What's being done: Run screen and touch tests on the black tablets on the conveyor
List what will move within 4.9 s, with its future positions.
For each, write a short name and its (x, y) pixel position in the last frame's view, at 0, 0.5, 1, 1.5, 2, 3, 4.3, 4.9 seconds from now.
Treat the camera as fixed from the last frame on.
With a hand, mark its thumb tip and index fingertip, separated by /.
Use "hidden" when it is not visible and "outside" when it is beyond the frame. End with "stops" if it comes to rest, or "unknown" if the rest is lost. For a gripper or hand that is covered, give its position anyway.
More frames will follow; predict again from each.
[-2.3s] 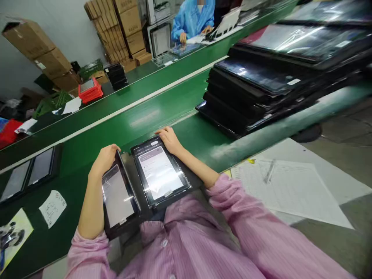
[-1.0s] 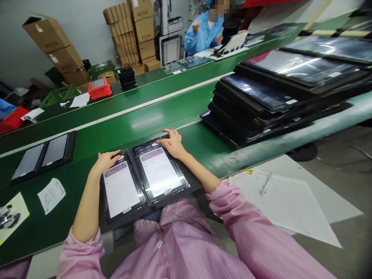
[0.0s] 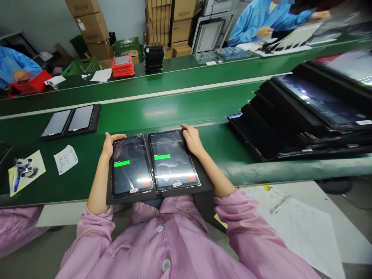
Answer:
left hand: (106, 131)/(126, 138) (124, 149)/(129, 146) (136, 156)/(141, 147) (142, 154)/(146, 149) (142, 154)/(146, 145) (119, 140)/(120, 140) (100, 144)/(85, 141) (90, 142)/(94, 142)
right hand: (185, 130)/(179, 126) (190, 144)/(183, 136) (188, 145)/(184, 142) (185, 146)/(186, 144) (185, 146)/(184, 140) (185, 146)/(185, 140) (194, 141)/(194, 139) (184, 154)/(199, 166)

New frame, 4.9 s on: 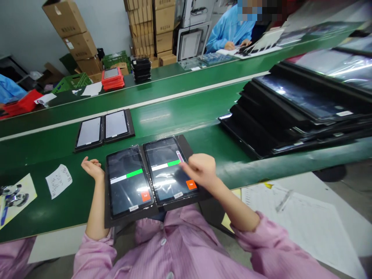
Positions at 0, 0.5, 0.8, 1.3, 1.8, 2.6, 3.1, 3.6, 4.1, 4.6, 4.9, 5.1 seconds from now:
black tray with two tablets: (105, 129) (105, 129) (105, 129) (105, 129) (105, 129) (105, 129) (105, 129) (125, 124) (138, 122) (153, 174) stops
left hand: (83, 159)/(87, 158) (84, 158)/(88, 157) (89, 159)/(93, 159) (106, 193)/(101, 179) (120, 178)/(120, 164) (113, 139)/(120, 141) (102, 144)/(101, 142) (91, 136)/(101, 133) (68, 147)/(92, 138) (53, 232)/(75, 200) (110, 207)/(108, 185) (118, 208)/(116, 186)
right hand: (179, 163)/(196, 174) (156, 258)/outside (183, 173)/(191, 180) (187, 186)/(185, 182) (184, 154)/(180, 149) (178, 145)/(177, 142) (178, 135)/(180, 127) unknown

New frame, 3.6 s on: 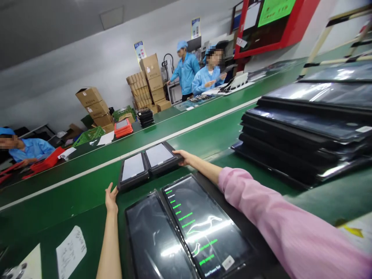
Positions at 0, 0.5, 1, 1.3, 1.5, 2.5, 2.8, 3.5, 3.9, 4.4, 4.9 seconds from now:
black tray with two tablets: (148, 175) (155, 168) (183, 234) stops
left hand: (106, 187)/(115, 181) (86, 204)/(108, 189) outside outside/(129, 258) outside/(139, 258) outside/(110, 269) outside/(122, 257) (140, 276)/(127, 239) (170, 217)/(158, 188) (173, 232)/(166, 196) (146, 203)/(144, 190)

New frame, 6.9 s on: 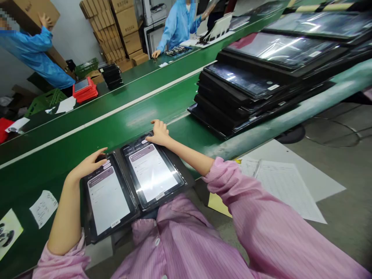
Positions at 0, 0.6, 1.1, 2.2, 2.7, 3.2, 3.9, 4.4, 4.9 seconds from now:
left hand: (107, 158)/(106, 148) (92, 183)/(107, 172) (104, 170)/(105, 157) (114, 174)/(115, 159) (114, 176)/(121, 166) (114, 177)/(119, 162) (113, 178)/(120, 162) (102, 166)/(99, 154) (59, 188)/(66, 186)
right hand: (147, 138)/(151, 123) (154, 157)/(150, 155) (156, 147)/(150, 140) (161, 149)/(160, 143) (161, 149)/(161, 144) (160, 148)/(158, 140) stops

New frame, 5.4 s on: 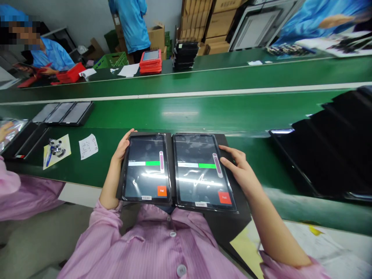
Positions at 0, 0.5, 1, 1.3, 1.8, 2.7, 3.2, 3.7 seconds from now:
left hand: (130, 140)/(134, 130) (134, 135)/(136, 131) (124, 177)/(120, 159) (126, 177)/(124, 160) (118, 173)/(118, 162) (144, 164)/(154, 153) (170, 145)/(170, 146) (174, 144)/(173, 146)
right hand: (220, 157)/(218, 147) (220, 157)/(219, 148) (220, 158)/(219, 148) (222, 157)/(223, 147) (165, 221)/(170, 188) (181, 211)/(185, 195) (218, 156)/(213, 148) (220, 148)/(217, 142)

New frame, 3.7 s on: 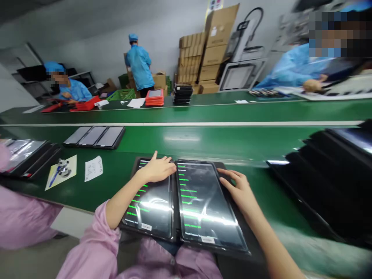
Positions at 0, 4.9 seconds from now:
right hand: (220, 176)/(217, 170) (306, 216)/(292, 205)

